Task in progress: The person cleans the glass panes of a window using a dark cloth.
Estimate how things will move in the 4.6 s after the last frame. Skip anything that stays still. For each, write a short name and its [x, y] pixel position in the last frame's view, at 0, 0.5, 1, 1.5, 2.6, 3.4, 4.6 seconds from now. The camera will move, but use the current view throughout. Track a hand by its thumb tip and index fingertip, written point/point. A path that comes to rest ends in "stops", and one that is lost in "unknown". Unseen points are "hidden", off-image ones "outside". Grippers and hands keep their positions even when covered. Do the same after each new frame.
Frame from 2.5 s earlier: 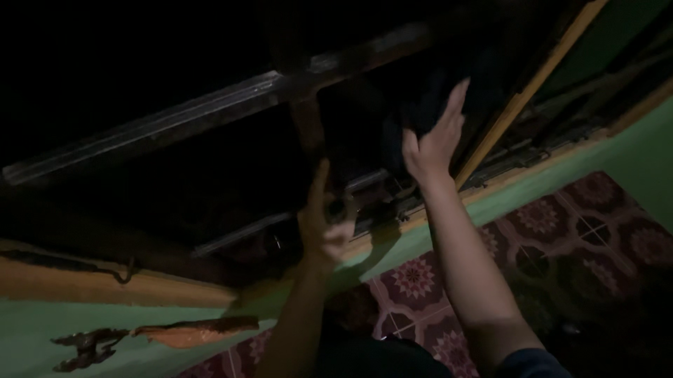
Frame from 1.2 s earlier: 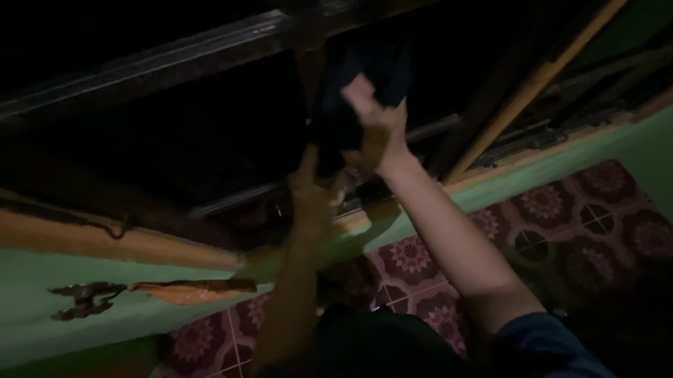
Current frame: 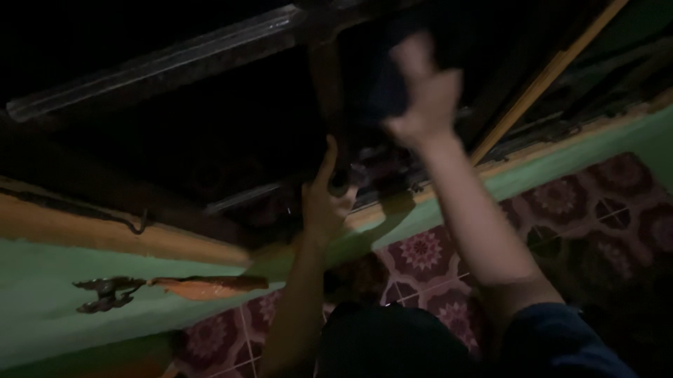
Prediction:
dark cloth: [391, 76] [378, 80] [378, 146] [461, 101] [482, 54] [488, 67] [447, 102]
small spray bottle: [339, 184] [346, 184] [357, 186] [398, 188] [358, 191] [380, 191] [351, 198]
left hand: [353, 183]/[330, 136] [361, 184]/[343, 146] [375, 172]/[339, 134] [413, 183]/[410, 159] [370, 184]/[336, 143] [396, 187]/[358, 141] [369, 189]/[360, 170]
right hand: [391, 95]/[415, 41] [349, 111]/[387, 64] [373, 173]/[380, 144] [452, 108]/[488, 65] [456, 81]/[525, 30] [469, 100]/[529, 55] [435, 110]/[457, 82]

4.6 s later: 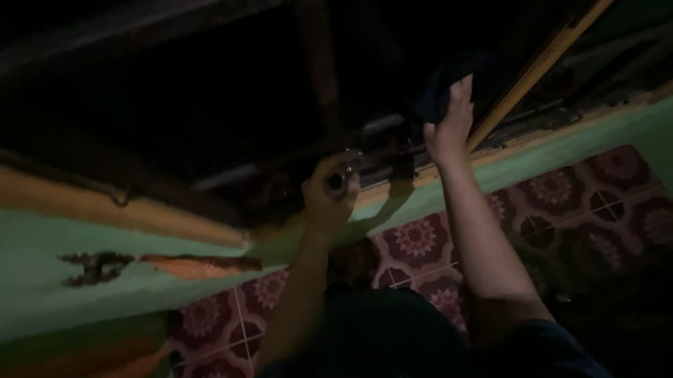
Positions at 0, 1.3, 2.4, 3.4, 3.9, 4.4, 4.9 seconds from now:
dark cloth: [442, 92] [339, 174] [293, 139] [217, 134] [220, 135] [318, 143] [289, 160]
small spray bottle: [336, 183] [268, 199] [194, 224] [198, 249] [197, 236] [226, 209] [224, 214]
left hand: [356, 175]/[348, 155] [275, 184]/[285, 201] [197, 225]/[162, 172] [200, 236]/[159, 200] [188, 234]/[166, 195] [233, 211]/[213, 184] [219, 218]/[211, 190]
right hand: [429, 100]/[453, 71] [324, 193]/[344, 167] [273, 174]/[268, 141] [227, 174]/[194, 146] [216, 178]/[182, 141] [307, 163]/[314, 130] [286, 187]/[286, 152]

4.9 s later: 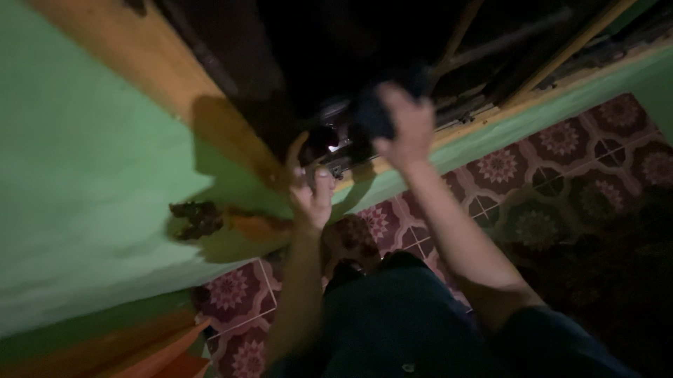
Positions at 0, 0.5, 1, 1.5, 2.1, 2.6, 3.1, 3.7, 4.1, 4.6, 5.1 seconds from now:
dark cloth: [384, 103] [364, 40] [418, 21] [413, 46] [305, 126] [406, 13] [419, 14] [418, 26] [406, 59] [413, 83] [428, 36]
small spray bottle: [323, 160] [313, 168] [337, 174] [327, 175] [296, 193] [273, 197] [311, 183] [312, 191] [316, 179] [340, 164] [340, 152]
left hand: [321, 163]/[306, 136] [318, 164]/[309, 128] [339, 164]/[349, 148] [332, 172]/[345, 155] [296, 196]/[314, 172] [271, 201]/[283, 179] [311, 175]/[330, 164] [312, 179]/[332, 171] [320, 168]/[335, 162] [347, 144]/[361, 147] [344, 146]/[357, 137]
right hand: [376, 133]/[385, 93] [337, 69]/[384, 11] [384, 35]/outside [378, 69]/[423, 24] [292, 159]/[281, 128] [379, 34]/outside [388, 32]/outside [387, 40]/[446, 0] [377, 75]/[429, 34] [387, 107]/[429, 63] [394, 62]/[446, 17]

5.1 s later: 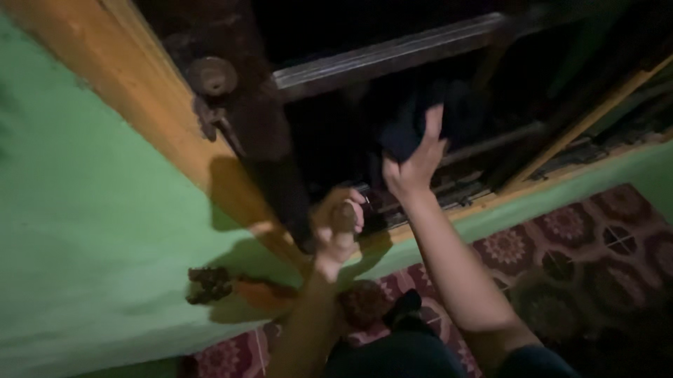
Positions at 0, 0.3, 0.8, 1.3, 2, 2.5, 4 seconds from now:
dark cloth: [423, 118] [421, 135] [408, 145] [421, 116] [417, 124] [426, 104] [396, 108]
small spray bottle: [346, 215] [346, 217] [345, 219] [340, 230] [358, 211] [348, 211] [304, 243]
left hand: [349, 210]/[362, 201] [347, 210]/[360, 204] [345, 210]/[361, 208] [339, 219]/[357, 216] [359, 200]/[371, 198] [350, 198]/[364, 198] [296, 216]/[253, 165]
right hand: [395, 137]/[437, 104] [394, 154]/[430, 124] [388, 158]/[416, 128] [398, 133]/[437, 95] [389, 149]/[427, 108] [397, 133]/[433, 95] [358, 138]/[391, 95]

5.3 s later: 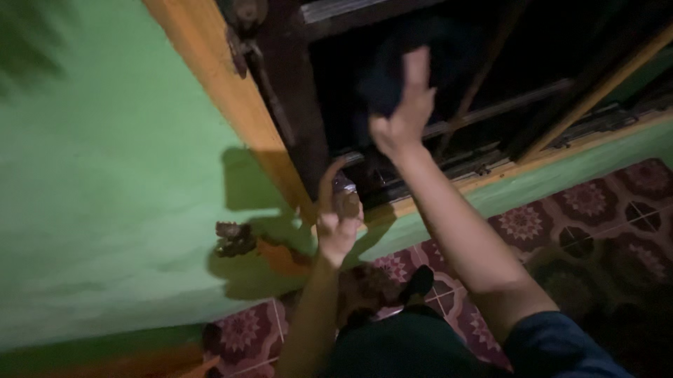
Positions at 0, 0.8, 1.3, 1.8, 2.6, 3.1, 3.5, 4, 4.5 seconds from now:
dark cloth: [405, 68] [344, 132] [428, 74] [428, 93] [347, 80] [348, 73] [388, 59] [452, 42] [448, 75]
small spray bottle: [345, 197] [335, 209] [364, 192] [355, 193] [356, 184] [346, 182] [347, 171] [384, 154] [386, 151]
left hand: [356, 196]/[343, 162] [323, 204]/[327, 182] [368, 186]/[371, 175] [352, 183]/[357, 175] [359, 174]/[353, 152] [333, 169]/[346, 162] [342, 159]/[348, 149] [390, 143]/[386, 133] [393, 136]/[389, 131]
right hand: [372, 107]/[416, 57] [339, 168]/[333, 132] [397, 107]/[430, 64] [406, 120]/[428, 84] [351, 118]/[338, 76] [332, 102]/[337, 62] [376, 108]/[381, 42] [422, 82]/[467, 26] [421, 105]/[460, 57]

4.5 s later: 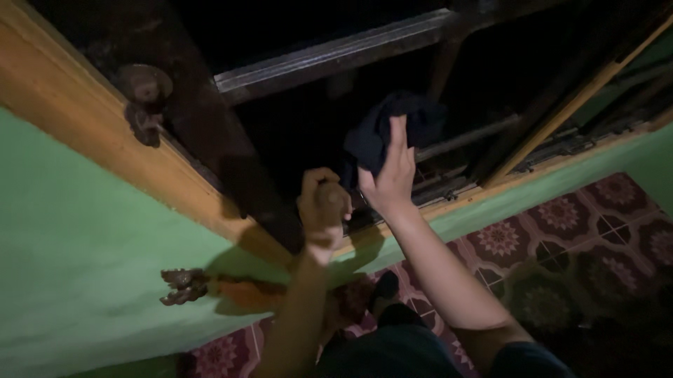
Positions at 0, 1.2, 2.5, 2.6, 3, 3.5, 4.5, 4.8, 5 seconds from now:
dark cloth: [389, 128] [342, 176] [375, 158] [373, 169] [381, 134] [395, 125] [315, 145] [267, 213] [353, 190]
small spray bottle: [332, 201] [339, 252] [278, 259] [286, 253] [313, 247] [324, 238] [262, 271] [266, 264] [285, 263]
left hand: [338, 187]/[337, 179] [339, 243]/[337, 230] [278, 252]/[289, 244] [286, 244]/[303, 241] [315, 238]/[332, 237] [326, 228]/[342, 225] [253, 261]/[272, 258] [257, 244]/[272, 247] [281, 252]/[297, 254]
right hand: [367, 155]/[397, 114] [345, 215]/[326, 182] [347, 177]/[386, 140] [348, 189]/[383, 155] [353, 165]/[390, 118] [369, 154]/[401, 114] [289, 175]/[321, 136] [271, 225]/[263, 194] [343, 217]/[356, 178]

